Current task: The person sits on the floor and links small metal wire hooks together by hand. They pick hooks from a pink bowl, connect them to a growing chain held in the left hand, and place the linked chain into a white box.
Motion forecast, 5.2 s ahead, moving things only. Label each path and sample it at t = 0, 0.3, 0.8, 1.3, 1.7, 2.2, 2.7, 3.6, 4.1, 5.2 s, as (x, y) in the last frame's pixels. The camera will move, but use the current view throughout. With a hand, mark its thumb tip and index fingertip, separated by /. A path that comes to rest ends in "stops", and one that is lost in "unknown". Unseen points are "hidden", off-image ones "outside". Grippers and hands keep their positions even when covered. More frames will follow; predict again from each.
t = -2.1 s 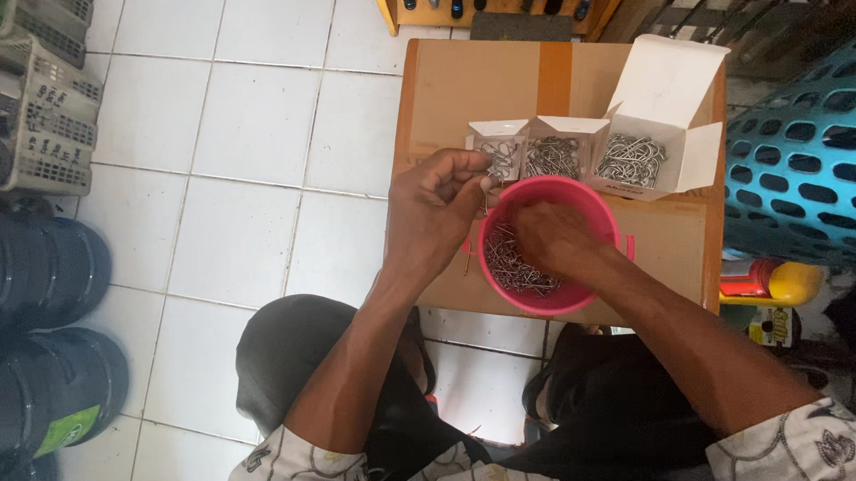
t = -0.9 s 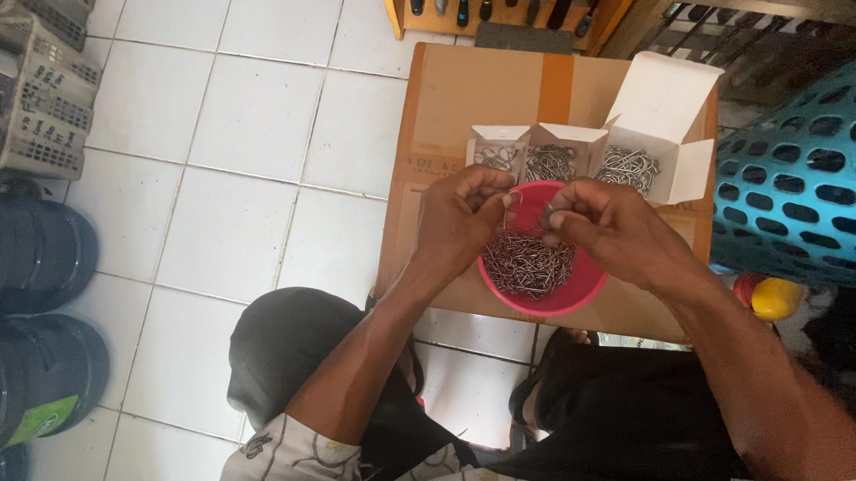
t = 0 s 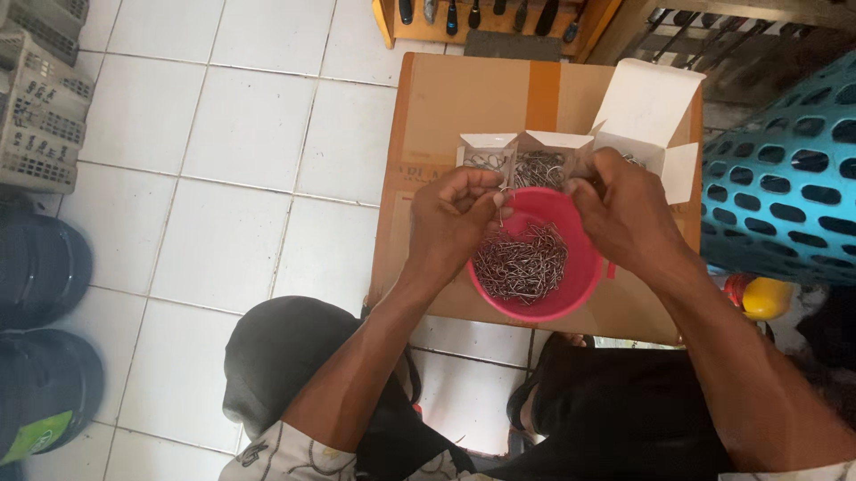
silver metal hook: (503, 204) (501, 206) (496, 201) (494, 202) (493, 203) (508, 213) (518, 230) (506, 212) (497, 206) (509, 213)
silver metal hook: hidden hidden hidden hidden hidden (536, 229) (531, 229) (575, 155) hidden hidden
left hand: (498, 198)/(501, 181) (499, 199)/(502, 182) (493, 191)/(495, 173) (489, 190)/(490, 172) (490, 192)/(492, 174) (507, 206)/(510, 188) (520, 224)/(526, 211) (504, 205)/(512, 187) (495, 196)/(500, 178) (505, 207)/(512, 189)
right hand: (575, 183)/(579, 181) (579, 174)/(581, 175) (537, 205)/(531, 208) (505, 257)/(495, 254) (523, 241)/(509, 245) (558, 236)/(539, 236) (544, 218)/(529, 201) (585, 162)/(583, 148) (525, 239)/(514, 228) (541, 238)/(540, 250)

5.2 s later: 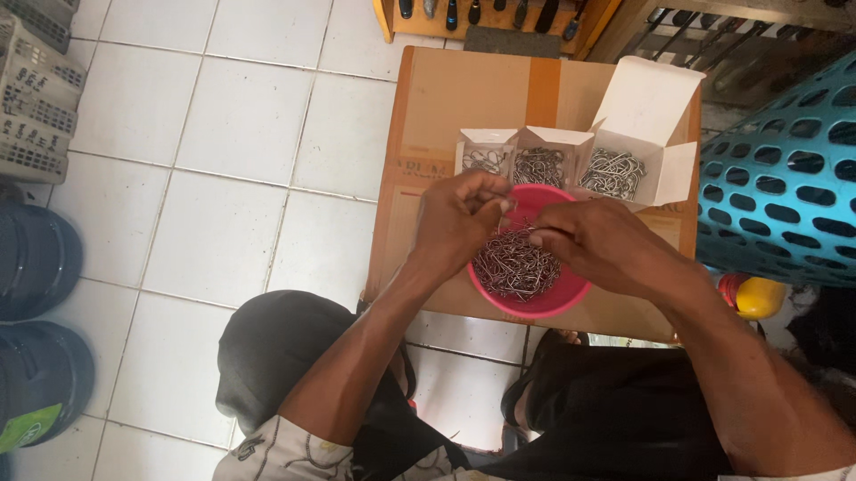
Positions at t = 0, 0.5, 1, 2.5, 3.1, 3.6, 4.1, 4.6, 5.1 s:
silver metal hook: (508, 208) (519, 232) (520, 230) (506, 204) (505, 204) (502, 199) (502, 201) (509, 208) (526, 230)
silver metal hook: (530, 231) (528, 232) (528, 228) (590, 160) (566, 165) hidden hidden hidden hidden
left hand: (504, 203)/(512, 185) (516, 225)/(526, 210) (517, 224)/(528, 207) (501, 202)/(512, 181) (504, 204)/(512, 185) (494, 195)/(502, 176) (491, 196)/(499, 177) (502, 206)/(511, 188) (525, 225)/(529, 205)
right hand: (540, 234)/(539, 246) (537, 230)/(545, 247) (537, 225)/(540, 240) (597, 169)/(591, 173) (579, 163)/(572, 166) (537, 254)/(515, 242) (526, 250)/(527, 252) (560, 226)/(544, 220) (540, 234)/(538, 224)

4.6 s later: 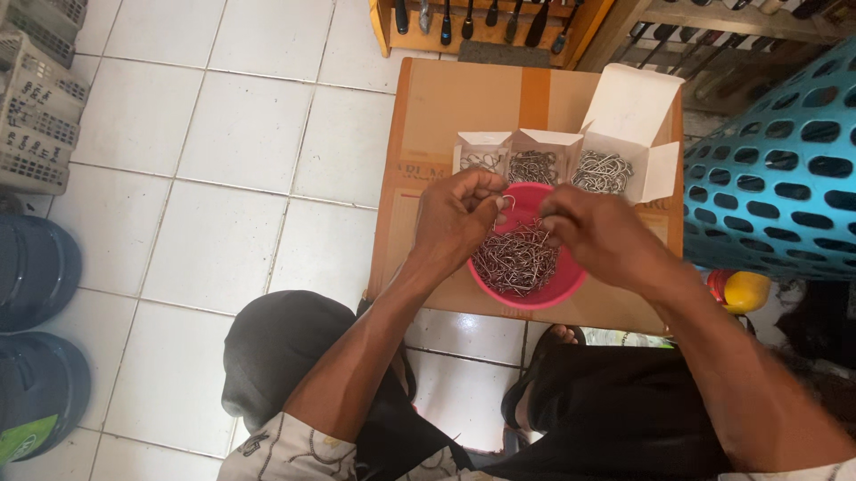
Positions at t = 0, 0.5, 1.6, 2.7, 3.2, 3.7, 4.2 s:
silver metal hook: (506, 204) (522, 225) (513, 214) (448, 173) (462, 181) (464, 186) (475, 196)
silver metal hook: (543, 224) (534, 227) (523, 212) hidden hidden hidden hidden
left hand: (499, 202)/(508, 185) (521, 220)/(524, 201) (515, 208)/(517, 191) (444, 167)/(444, 151) (459, 176)/(459, 159) (460, 183)/(462, 164) (474, 190)/(475, 172)
right hand: (554, 221)/(539, 216) (536, 228)/(534, 218) (521, 226)/(526, 204) (496, 157)/(497, 153) (510, 254)/(502, 250) (510, 262)/(504, 258) (530, 252)/(520, 246)

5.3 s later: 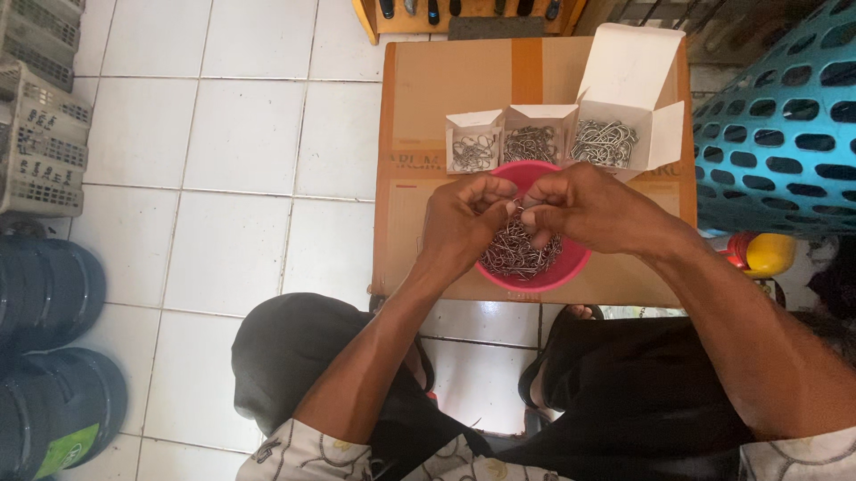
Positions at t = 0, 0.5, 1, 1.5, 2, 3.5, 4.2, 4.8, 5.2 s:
silver metal hook: (514, 211) (508, 200) (509, 198) (513, 200) (503, 188) (448, 163) (465, 176) (474, 176) (483, 180)
left hand: (510, 207)/(513, 189) (505, 194)/(509, 175) (506, 193)/(508, 175) (509, 200)/(513, 189) (498, 188)/(505, 180) (441, 160)/(450, 161) (458, 171)/(467, 172) (467, 174)/(474, 173) (474, 177)/(480, 176)
right hand: (531, 220)/(521, 223) (516, 222)/(506, 210) (522, 215)/(515, 209) (521, 214)/(515, 212) (518, 217)/(516, 217) (510, 222)/(513, 225) (525, 231)/(528, 232) (521, 222)/(529, 221) (539, 220)/(541, 227)

